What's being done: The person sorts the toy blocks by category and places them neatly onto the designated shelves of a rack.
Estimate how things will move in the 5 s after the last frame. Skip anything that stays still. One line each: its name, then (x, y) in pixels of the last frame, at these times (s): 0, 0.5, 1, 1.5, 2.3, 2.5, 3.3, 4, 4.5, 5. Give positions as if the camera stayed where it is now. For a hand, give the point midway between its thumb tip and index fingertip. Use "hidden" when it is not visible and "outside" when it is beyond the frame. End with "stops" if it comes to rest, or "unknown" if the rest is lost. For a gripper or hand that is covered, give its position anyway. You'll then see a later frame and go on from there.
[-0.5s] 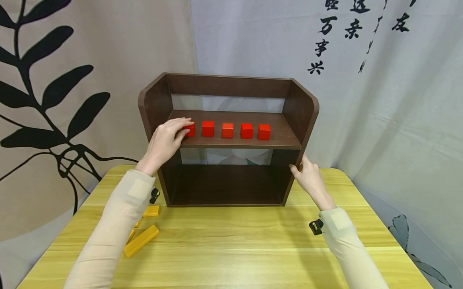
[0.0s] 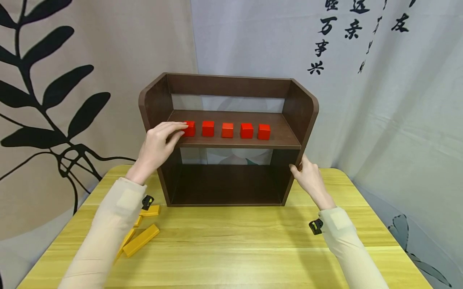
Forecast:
flat yellow block: (148, 211) (148, 211) (148, 211) (148, 211) (147, 209) (148, 210) (148, 207) (167, 202) (190, 196) (199, 188)
left hand: (181, 131) (166, 168) (146, 201) (144, 212) (144, 212) (145, 211) (145, 207) (162, 205) (186, 199) (196, 192)

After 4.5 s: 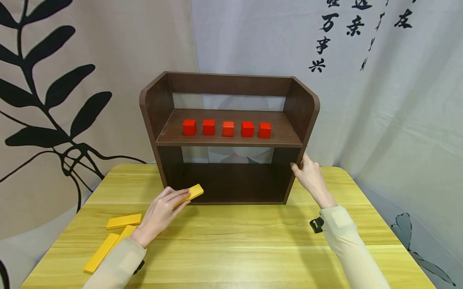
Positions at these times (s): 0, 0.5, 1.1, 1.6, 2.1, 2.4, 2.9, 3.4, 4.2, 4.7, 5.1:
flat yellow block: (190, 194) (200, 186) (212, 182) (233, 180) (249, 183) (252, 184) (253, 190) stops
left hand: (187, 198) (197, 191) (208, 186) (230, 184) (246, 186) (249, 188) (251, 198) (252, 198) (253, 197) (244, 197) (222, 201)

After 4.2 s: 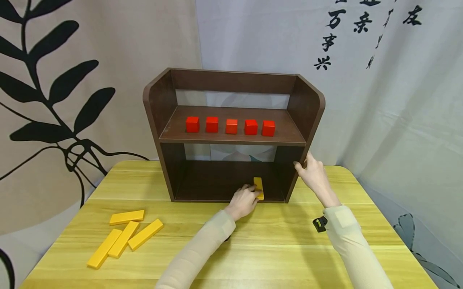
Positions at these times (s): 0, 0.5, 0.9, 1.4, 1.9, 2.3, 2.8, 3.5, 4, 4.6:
flat yellow block: (146, 234) (146, 234) (146, 234) (146, 234) (146, 234) (146, 234) (148, 233) (154, 231) (161, 225) (174, 213)
left hand: (256, 196) (246, 195) (225, 199) (190, 210) (163, 221) (153, 226) (151, 232) (154, 229) (159, 225) (172, 214)

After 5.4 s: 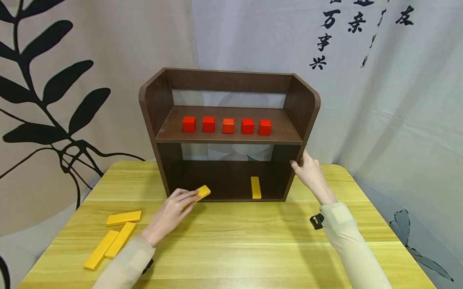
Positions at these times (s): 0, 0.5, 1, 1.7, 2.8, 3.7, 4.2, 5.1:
flat yellow block: (198, 195) (220, 184) (233, 180) (240, 179) (242, 188) stops
left hand: (194, 200) (217, 190) (231, 184) (238, 182) (242, 196) (229, 194) (194, 199) (129, 212)

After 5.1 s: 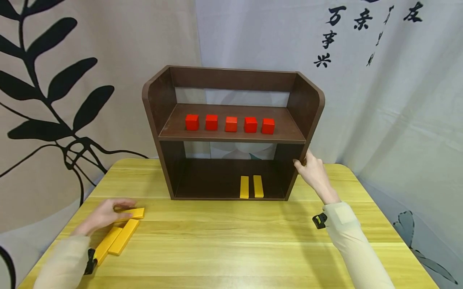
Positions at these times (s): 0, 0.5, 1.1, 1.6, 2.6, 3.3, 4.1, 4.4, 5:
flat yellow block: (131, 214) (129, 214) (132, 211) (141, 205) (184, 195) (208, 186) (223, 184) (225, 186) (228, 187)
left hand: (132, 209) (126, 216) (129, 212) (139, 205) (181, 201) (206, 192) (219, 189) (222, 190) (226, 194)

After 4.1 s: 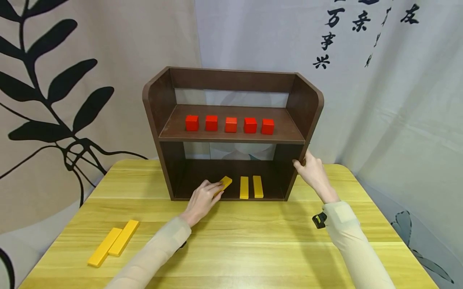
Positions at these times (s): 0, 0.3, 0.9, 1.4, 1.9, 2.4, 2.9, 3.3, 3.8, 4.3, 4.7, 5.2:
left hand: (219, 189) (222, 190) (226, 195) (228, 195) (230, 194) (230, 194) (225, 192) (203, 197) (162, 206) (137, 219) (128, 226) (135, 231)

